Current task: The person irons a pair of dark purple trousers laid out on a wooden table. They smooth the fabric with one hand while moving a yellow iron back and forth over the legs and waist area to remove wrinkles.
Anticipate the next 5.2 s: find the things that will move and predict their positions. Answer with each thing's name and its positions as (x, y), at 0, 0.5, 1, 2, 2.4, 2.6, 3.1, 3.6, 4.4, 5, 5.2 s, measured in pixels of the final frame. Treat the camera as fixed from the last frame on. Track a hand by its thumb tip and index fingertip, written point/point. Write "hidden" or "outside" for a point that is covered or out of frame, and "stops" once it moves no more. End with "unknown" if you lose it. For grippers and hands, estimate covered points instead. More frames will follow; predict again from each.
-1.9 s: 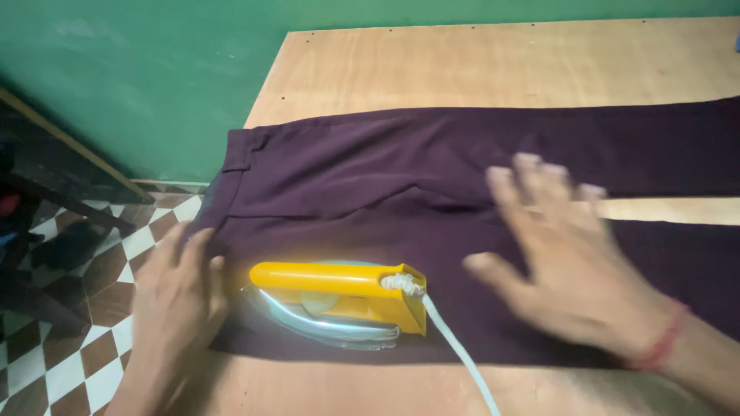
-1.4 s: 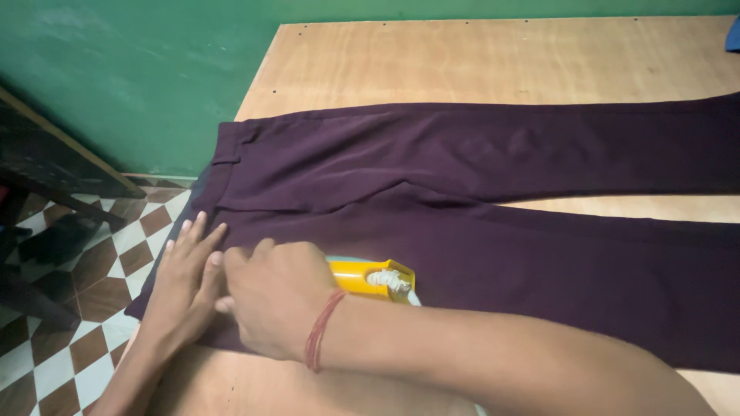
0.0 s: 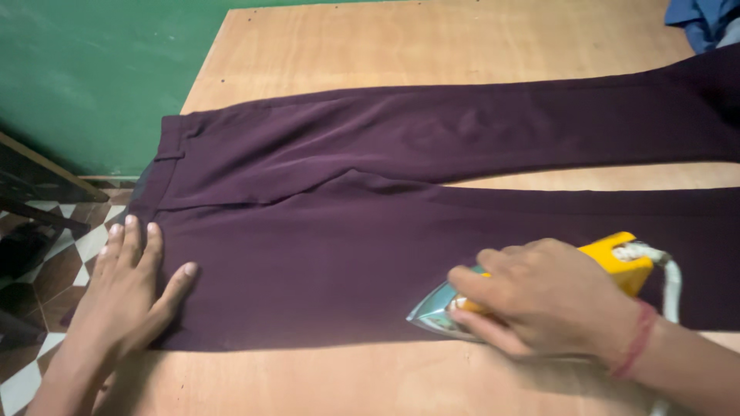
yellow electric iron: (534, 291) (520, 249) (573, 258) outside outside (681, 167) (478, 158) (510, 164) (507, 160) (544, 150) (559, 149)
left hand: (193, 265)/(148, 223) (386, 264)/(354, 186) (399, 271)/(375, 188) (395, 270)/(371, 191) (402, 217)/(386, 152) (406, 203)/(388, 161) (398, 160)/(360, 106) (400, 183)/(355, 107) (439, 191)/(403, 111) (432, 201)/(388, 117) unknown
right hand: (460, 315)/(475, 292) (484, 230)/(475, 195) (542, 211)/(543, 184) outside outside (644, 96)/(677, 58) (455, 93)/(463, 76) (488, 101)/(497, 79) (482, 113)/(490, 82) (516, 112)/(523, 75) (532, 104)/(546, 69)

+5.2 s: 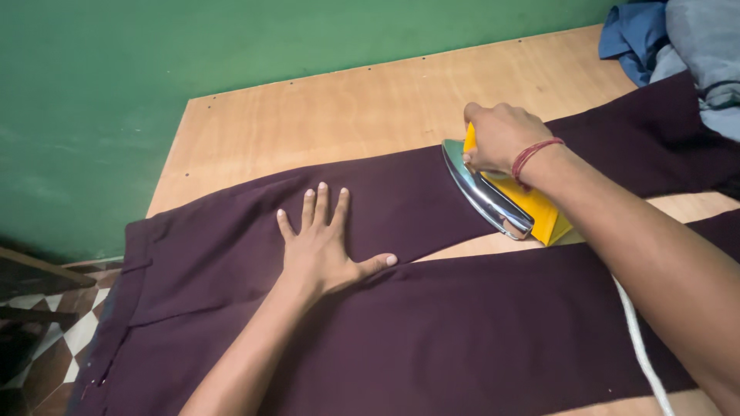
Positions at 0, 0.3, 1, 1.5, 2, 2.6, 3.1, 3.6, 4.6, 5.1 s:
yellow electric iron: (505, 191) (537, 183) (603, 178) (679, 168) (693, 148) (559, 175) (568, 143) (509, 162) (512, 164) (516, 165)
right hand: (465, 160)/(471, 129) (499, 158)/(500, 126) (566, 138)/(586, 102) (640, 129)/(669, 87) (657, 110)/(686, 79) (515, 145)/(522, 113) (522, 103)/(530, 108) (475, 98)/(481, 112) (473, 102)/(472, 119) (475, 120)/(482, 114)

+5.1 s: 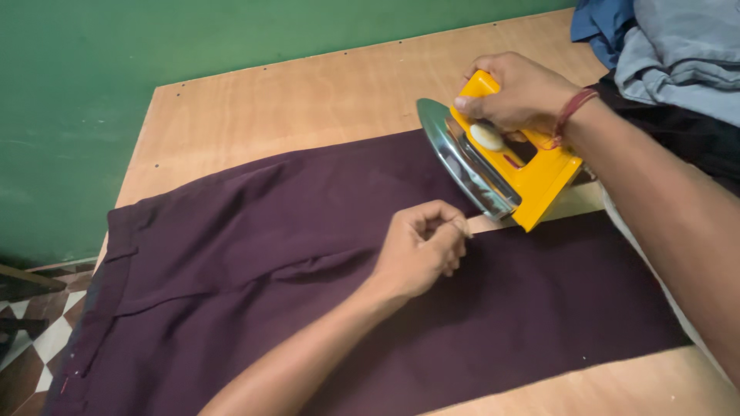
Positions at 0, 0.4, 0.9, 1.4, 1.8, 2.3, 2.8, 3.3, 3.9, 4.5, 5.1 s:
yellow electric iron: (501, 155) (498, 169) (417, 169) (427, 171) (428, 167) (368, 181) (321, 188) (295, 188) (349, 164) (367, 161) (367, 161)
left hand: (460, 221)/(465, 234) (425, 234)/(427, 261) (427, 208)/(424, 172) (475, 121)/(446, 126) (489, 108)/(461, 145) (408, 117)/(394, 155) (351, 127)/(339, 159) (320, 131)/(307, 159) (388, 106)/(370, 138) (276, 178)/(240, 148) (245, 196)/(216, 181)
right hand: (460, 107)/(466, 101) (449, 145)/(447, 125) (367, 148)/(366, 116) (494, 126)/(493, 101) (497, 139)/(498, 94) (490, 134)/(500, 97) (488, 133)/(498, 96) (487, 132)/(497, 96) (488, 130)/(497, 92) (493, 130)/(506, 91) (475, 98)/(485, 70)

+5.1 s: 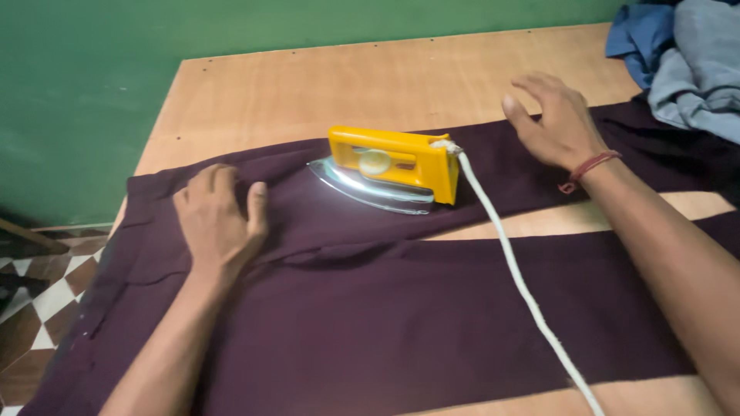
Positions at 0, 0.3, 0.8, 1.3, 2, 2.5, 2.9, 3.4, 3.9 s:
yellow electric iron: (387, 170) (382, 173) (406, 169) (478, 157) (581, 156) (665, 150) (612, 141) (378, 192) (406, 129)
left hand: (261, 187)/(233, 169) (293, 215)/(242, 170) (307, 229)/(241, 171) (304, 232)/(272, 173) (294, 243)/(264, 179) (293, 244)/(261, 178) (296, 239)/(262, 174) (307, 266)/(277, 216) (313, 311)/(275, 256)
right hand: (501, 110)/(514, 82) (361, 156)/(374, 109) (371, 159)/(380, 126) (440, 143)/(460, 112) (540, 136)/(578, 101) (633, 127)/(691, 100) (568, 125)/(602, 84) (344, 197)/(351, 160) (363, 127)/(378, 94)

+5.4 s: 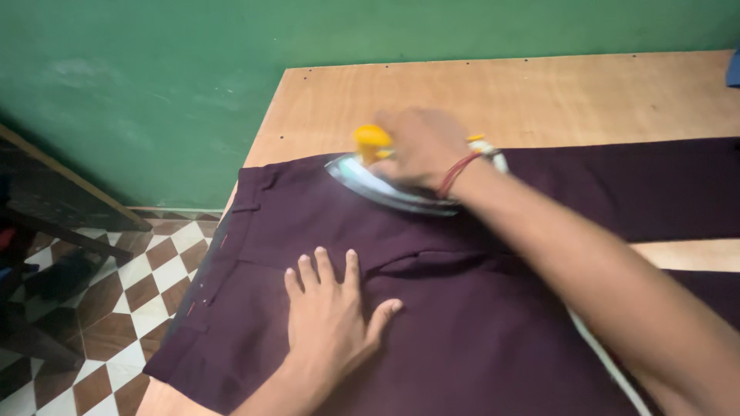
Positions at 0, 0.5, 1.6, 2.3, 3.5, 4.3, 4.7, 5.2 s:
yellow electric iron: (407, 171) (369, 158) (318, 167) (422, 188) (553, 208) (657, 185) (552, 202) (594, 211)
left hand: (397, 299)/(346, 242) (392, 296)/(343, 242) (385, 291)/(331, 242) (315, 207)/(290, 203) (334, 199)/(299, 165) (322, 192)/(293, 163) (385, 219)/(356, 172) (389, 227)/(359, 175)
right hand: (372, 161)/(382, 137) (330, 152)/(342, 126) (283, 169)/(285, 141) (383, 164)/(371, 132) (523, 169)/(500, 144) (622, 150)/(604, 116) (519, 169)/(501, 134) (560, 193)/(545, 144)

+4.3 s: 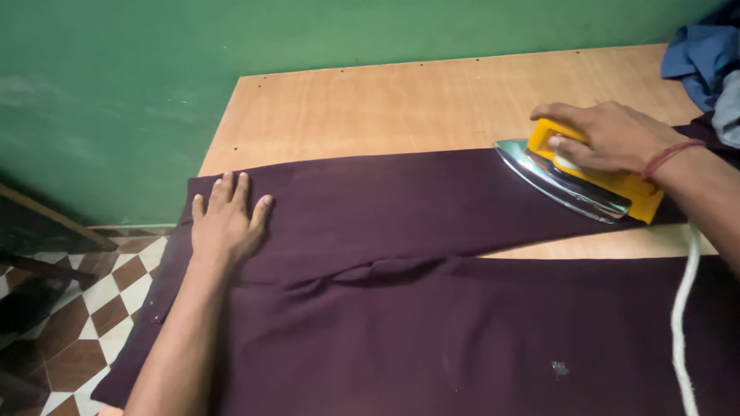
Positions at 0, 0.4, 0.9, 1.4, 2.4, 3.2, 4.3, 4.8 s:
yellow electric iron: (584, 173) (485, 195) (525, 202) (590, 194) (494, 206) (611, 192) outside outside
left hand: (269, 197)/(239, 169) (332, 221)/(302, 175) (336, 229)/(306, 178) stops
right hand: (550, 142)/(534, 110) (452, 165)/(434, 131) (493, 186)/(478, 139) (564, 168)/(550, 124) (460, 176)/(448, 137) (584, 158)/(584, 114) (736, 160)/outside outside

